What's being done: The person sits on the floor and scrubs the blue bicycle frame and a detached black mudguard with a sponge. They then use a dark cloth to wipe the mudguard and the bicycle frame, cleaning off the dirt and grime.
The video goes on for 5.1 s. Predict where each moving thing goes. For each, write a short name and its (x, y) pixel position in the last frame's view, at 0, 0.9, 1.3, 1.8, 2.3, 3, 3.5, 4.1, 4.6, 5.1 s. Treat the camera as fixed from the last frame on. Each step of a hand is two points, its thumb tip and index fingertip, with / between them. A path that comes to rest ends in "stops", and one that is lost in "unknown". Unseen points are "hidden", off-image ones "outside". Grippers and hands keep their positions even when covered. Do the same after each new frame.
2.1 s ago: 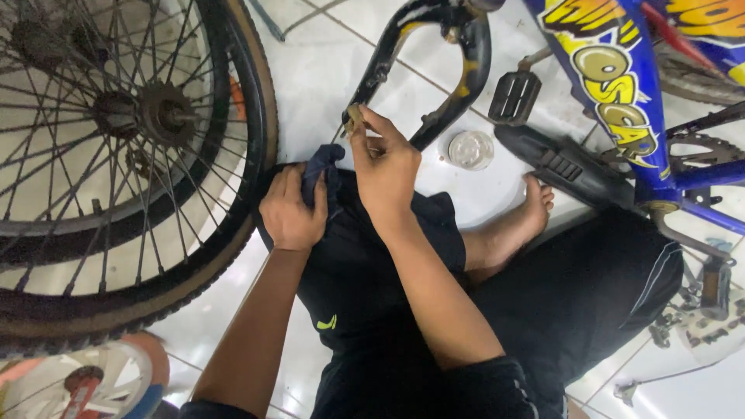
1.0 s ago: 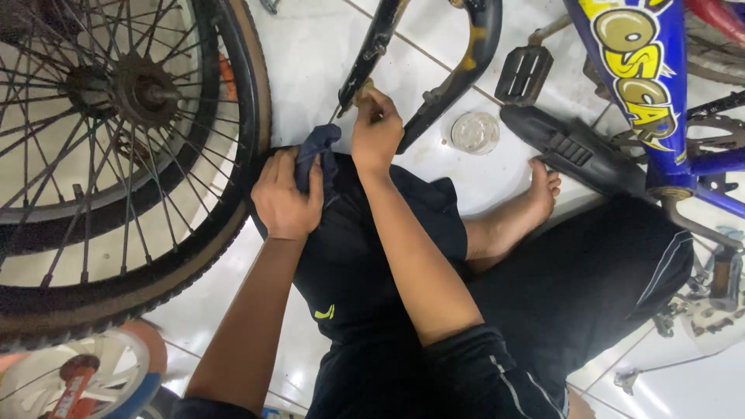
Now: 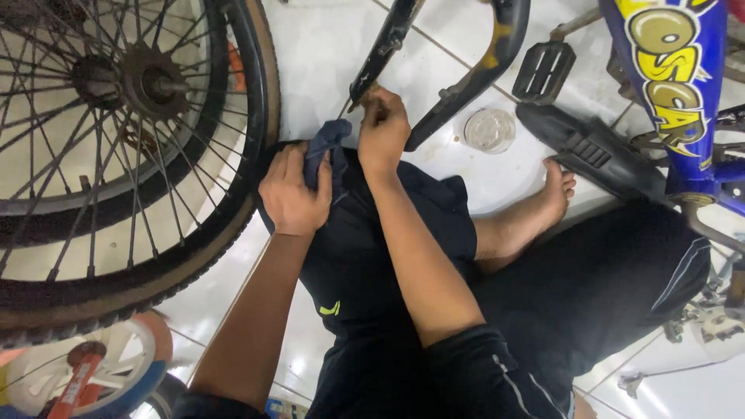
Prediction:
small yellow-brown sponge: (369, 94) (357, 103) (357, 110) (360, 110) (375, 92) (375, 80) (380, 70) (368, 96) (369, 93) (366, 98)
right hand: (376, 99)/(373, 92) (364, 99)/(364, 97) (365, 111)/(365, 107) (365, 110)/(369, 109) (384, 99)/(385, 89) (380, 91)/(380, 84) (388, 81)/(388, 74) (380, 98)/(378, 93) (380, 94)/(374, 91) (376, 99)/(374, 96)

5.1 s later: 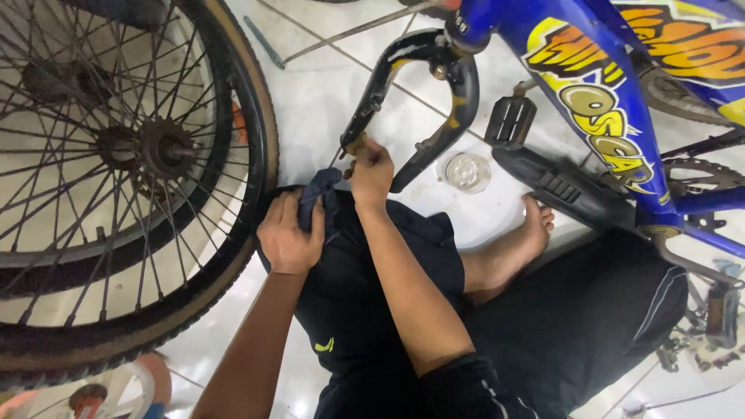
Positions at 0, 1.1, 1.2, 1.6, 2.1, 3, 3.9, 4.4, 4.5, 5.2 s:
small yellow-brown sponge: (357, 145) (378, 118) (382, 117) (407, 73) (397, 80) (371, 126) (466, 191) (479, 180) (473, 178) hidden
dark blue cloth: (319, 194) (321, 196) (321, 196) (323, 194) (322, 194) (317, 197) (314, 197) (317, 199) (323, 206) (483, 137)
left hand: (319, 197)/(306, 195) (320, 201)/(307, 195) (320, 201)/(307, 195) (321, 199)/(308, 195) (321, 199)/(305, 196) (317, 201)/(301, 198) (313, 199)/(301, 200) (315, 197)/(304, 197) (322, 208)/(311, 202) (388, 204)/(387, 194)
right hand: (366, 146)/(364, 143) (389, 126)/(382, 116) (391, 126)/(385, 119) (417, 84)/(407, 78) (402, 96)/(403, 83) (376, 131)/(373, 127) (471, 196)/(469, 193) (455, 190)/(458, 186) (428, 205)/(434, 193) (469, 142)/(496, 120)

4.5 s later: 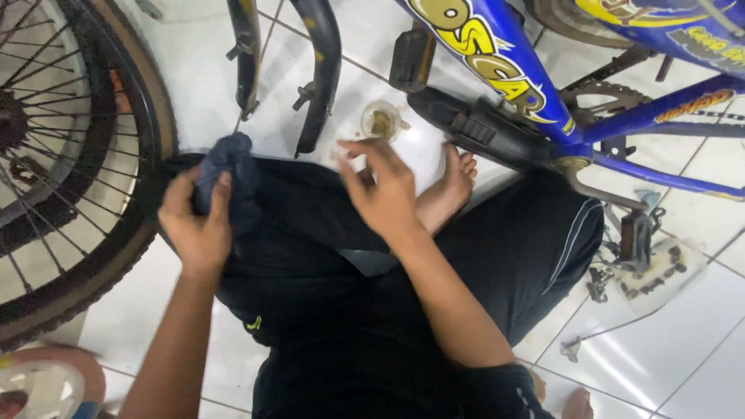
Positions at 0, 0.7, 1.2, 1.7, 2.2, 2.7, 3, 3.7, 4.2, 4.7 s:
dark blue cloth: (229, 175) (354, 65) (314, 83) (319, 67) outside outside outside outside outside outside
left hand: (226, 177)/(214, 172) (290, 162)/(291, 152) (319, 141)/(304, 109) (322, 137)/(308, 106) (317, 138)/(301, 106) (314, 145)/(311, 127) (314, 146)/(313, 129) (295, 151)/(296, 144) outside outside
right hand: (337, 159)/(339, 144) (341, 73)/(362, 40) (318, 91)/(300, 84) (317, 80)/(306, 72) outside outside (231, 4)/outside (237, 13)/outside (255, 17)/outside (296, 7)/outside

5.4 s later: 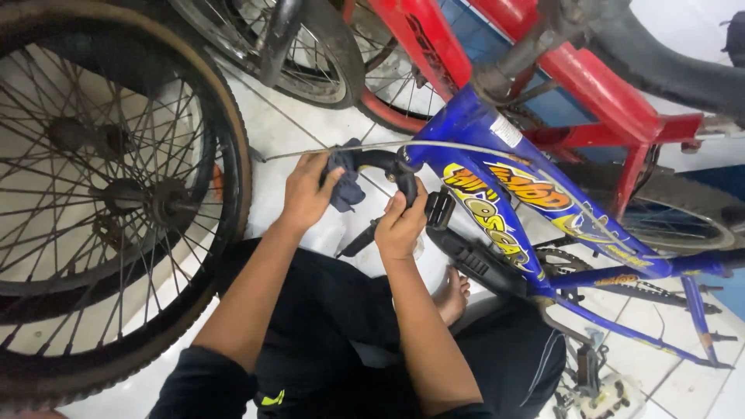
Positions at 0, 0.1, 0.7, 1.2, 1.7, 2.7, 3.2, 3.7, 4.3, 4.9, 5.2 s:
dark blue cloth: (345, 177) (349, 174) (345, 179) (362, 168) (377, 171) (364, 169) (372, 165) (333, 179) (350, 169) (369, 169) (337, 183)
left hand: (341, 170)/(336, 153) (353, 170)/(346, 151) (341, 166)/(338, 154) (363, 157)/(355, 146) (378, 176)/(385, 148) (358, 163)/(360, 144) (373, 174)/(367, 147) (334, 171)/(329, 159) (351, 166)/(344, 146) (363, 162)/(362, 142) (331, 179)/(329, 166)

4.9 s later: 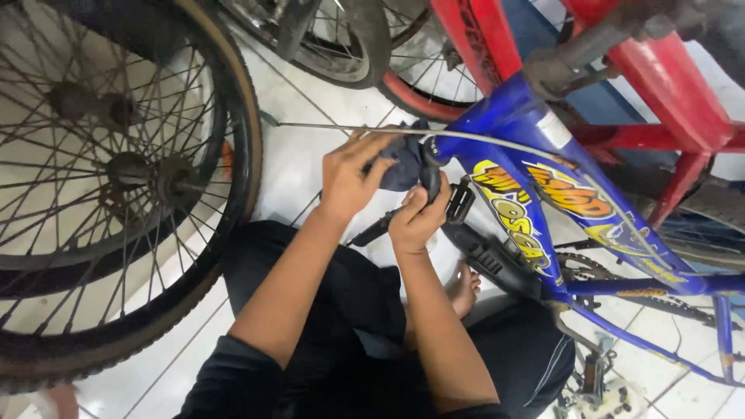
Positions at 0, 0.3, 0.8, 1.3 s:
dark blue cloth: (402, 162) (360, 171) (405, 161) (362, 170)
left hand: (396, 154)/(397, 132) (354, 167)/(353, 153) (399, 155)/(408, 136) (349, 164)/(353, 153)

